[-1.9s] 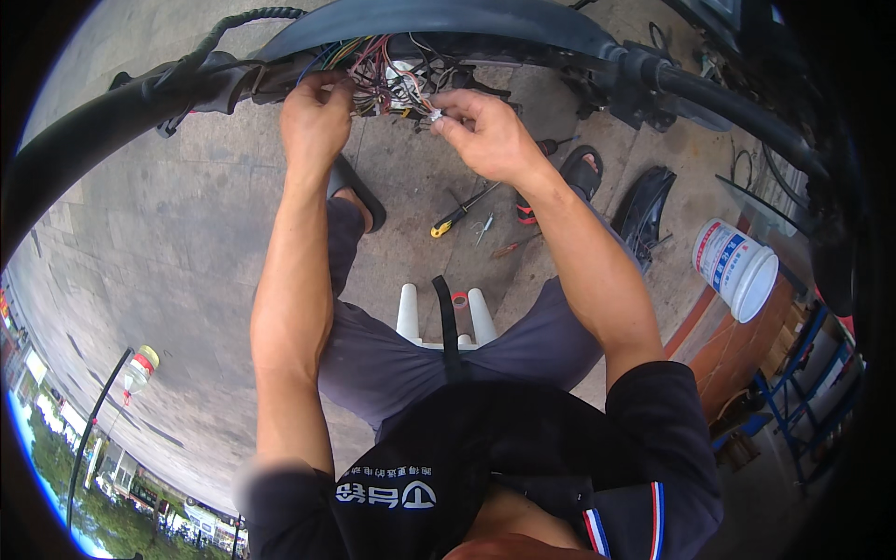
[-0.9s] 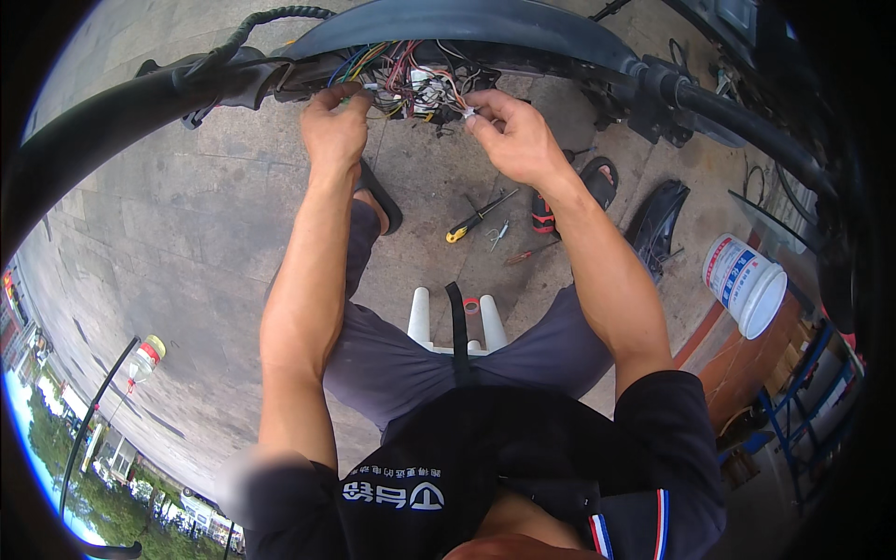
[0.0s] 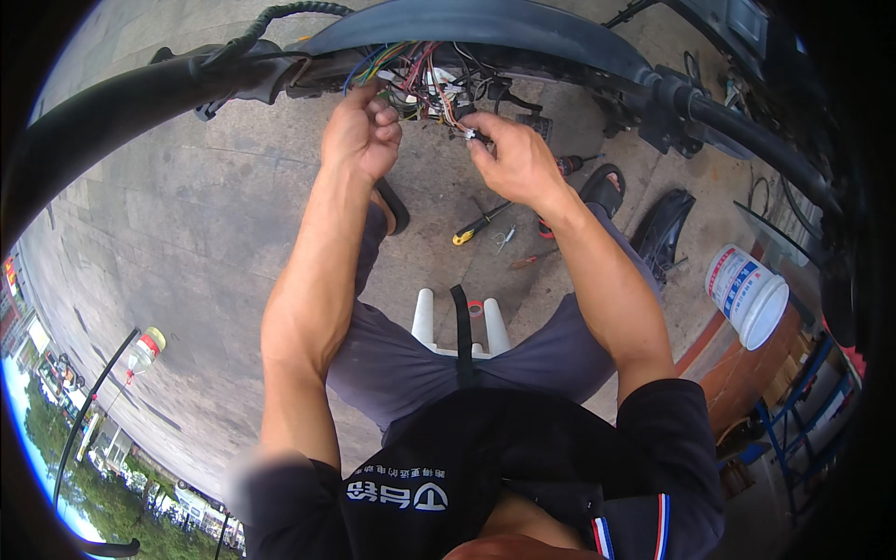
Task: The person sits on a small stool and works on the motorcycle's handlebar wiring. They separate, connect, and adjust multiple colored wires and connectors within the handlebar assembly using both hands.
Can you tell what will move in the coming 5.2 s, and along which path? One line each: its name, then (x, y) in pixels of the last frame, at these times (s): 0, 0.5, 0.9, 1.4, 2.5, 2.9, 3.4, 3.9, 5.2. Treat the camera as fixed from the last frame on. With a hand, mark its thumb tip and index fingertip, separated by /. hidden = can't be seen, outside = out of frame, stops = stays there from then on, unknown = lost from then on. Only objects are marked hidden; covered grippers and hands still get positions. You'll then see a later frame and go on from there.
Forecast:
left hand: (374, 80)/(381, 83) (391, 78)/(392, 79) (399, 83)/(394, 82) (398, 85)/(396, 75) (385, 79)/(392, 75) (389, 81)/(398, 82) (380, 72)/(396, 74) (385, 75)/(390, 76) (393, 87)/(393, 87)

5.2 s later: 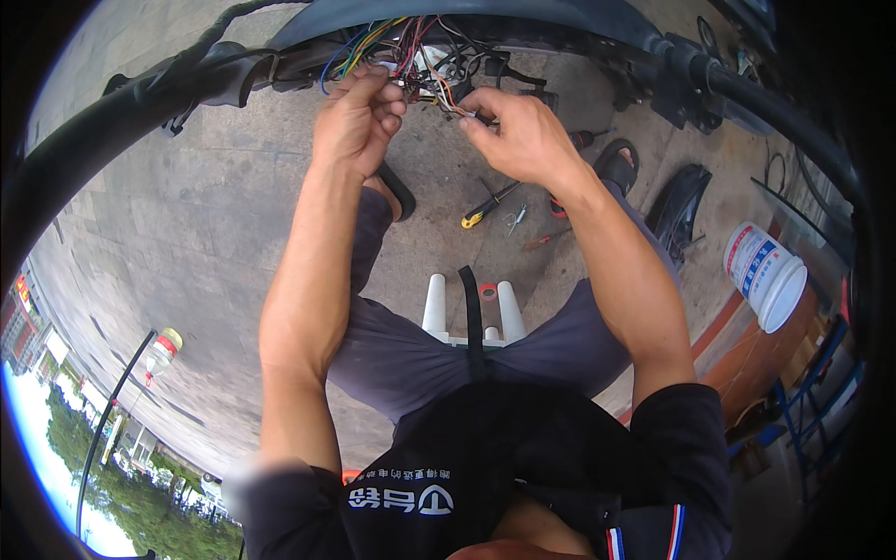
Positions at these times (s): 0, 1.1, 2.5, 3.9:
white and black wire connector: (473, 116) (455, 118) (446, 121) (434, 131)
left hand: (379, 72)/(379, 71) (361, 73)/(360, 75) (401, 88)/(376, 72) (395, 91)/(380, 71)
right hand: (467, 123)/(468, 109) (455, 129)/(456, 112) (446, 124)/(448, 106) (449, 71)/(442, 61)

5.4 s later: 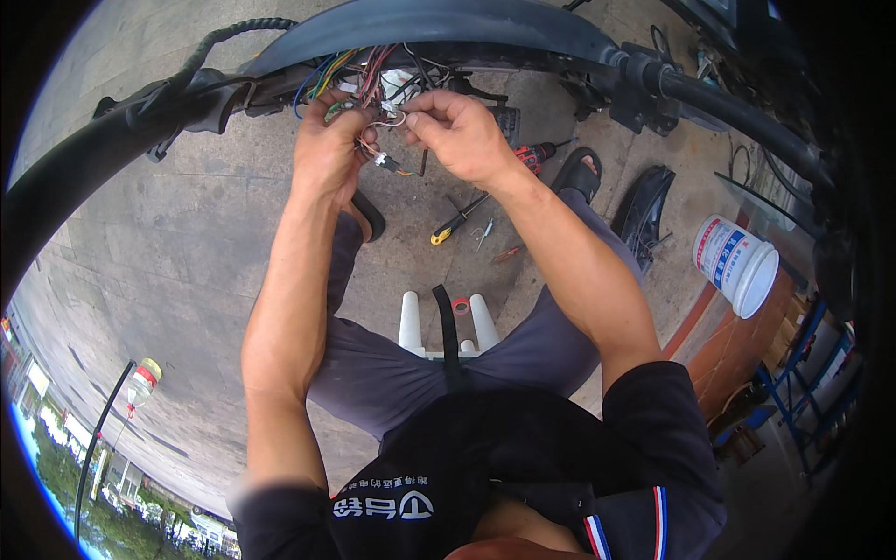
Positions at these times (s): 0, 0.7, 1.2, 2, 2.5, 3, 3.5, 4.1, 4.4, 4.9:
multicolored wire bundle: (374, 90) (376, 90) (371, 91) (372, 112) (367, 111) (359, 106) (362, 100) (364, 92) stops
white and black wire connector: (384, 160) (385, 157) (379, 157) (374, 158) (373, 159) (362, 153) (360, 152) (375, 156) (384, 155) (390, 155)
left hand: (367, 112)/(349, 94) (368, 112)/(348, 95) (367, 118)/(347, 91) (387, 114)/(358, 82) (390, 128)/(368, 83) (338, 96)/(354, 85) (337, 101)/(349, 87) (375, 118)/(350, 90) (379, 114)/(356, 91) (376, 112)/(359, 90)
right hand: (409, 118)/(400, 117) (418, 110)/(409, 106) (406, 130)/(399, 124) (412, 119)/(405, 107) (411, 120)/(401, 105) (397, 125)/(391, 110) (401, 116)/(393, 99) (406, 120)/(397, 106) (391, 130)/(404, 95) (402, 121)/(406, 103)

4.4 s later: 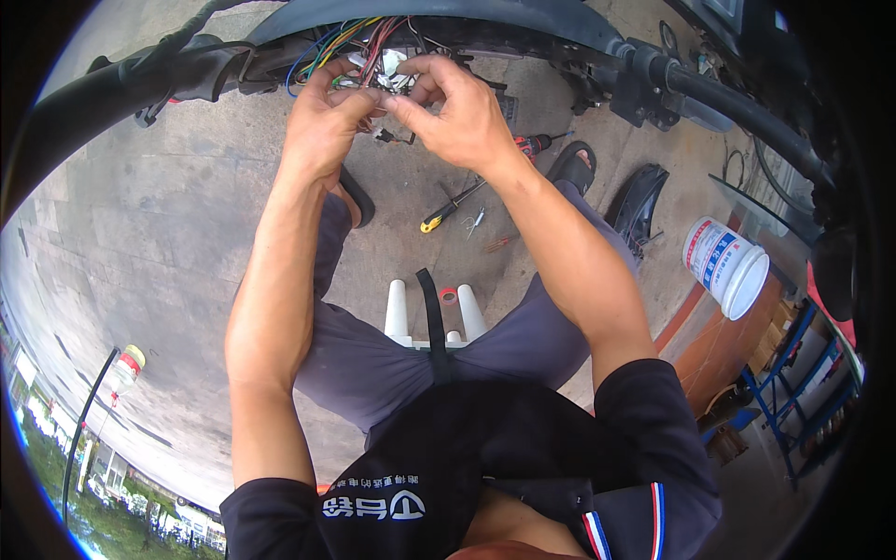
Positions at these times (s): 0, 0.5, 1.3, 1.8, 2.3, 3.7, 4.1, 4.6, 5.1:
white and black wire connector: (381, 134) (387, 134) (395, 131) (389, 133) (389, 131) (398, 133) stops
left hand: (378, 92)/(355, 68) (376, 90)/(358, 68) (362, 85)/(352, 67) (360, 82)/(353, 67) (356, 81)/(349, 67) (365, 84)/(356, 70) stops
right hand: (390, 108)/(405, 73) (401, 99)/(406, 83) (425, 84)/(411, 85) (431, 85)/(411, 87) (418, 89)/(408, 89) (408, 91)/(410, 81) (414, 86)/(409, 78) (418, 83)/(409, 79) (421, 82)/(409, 81)

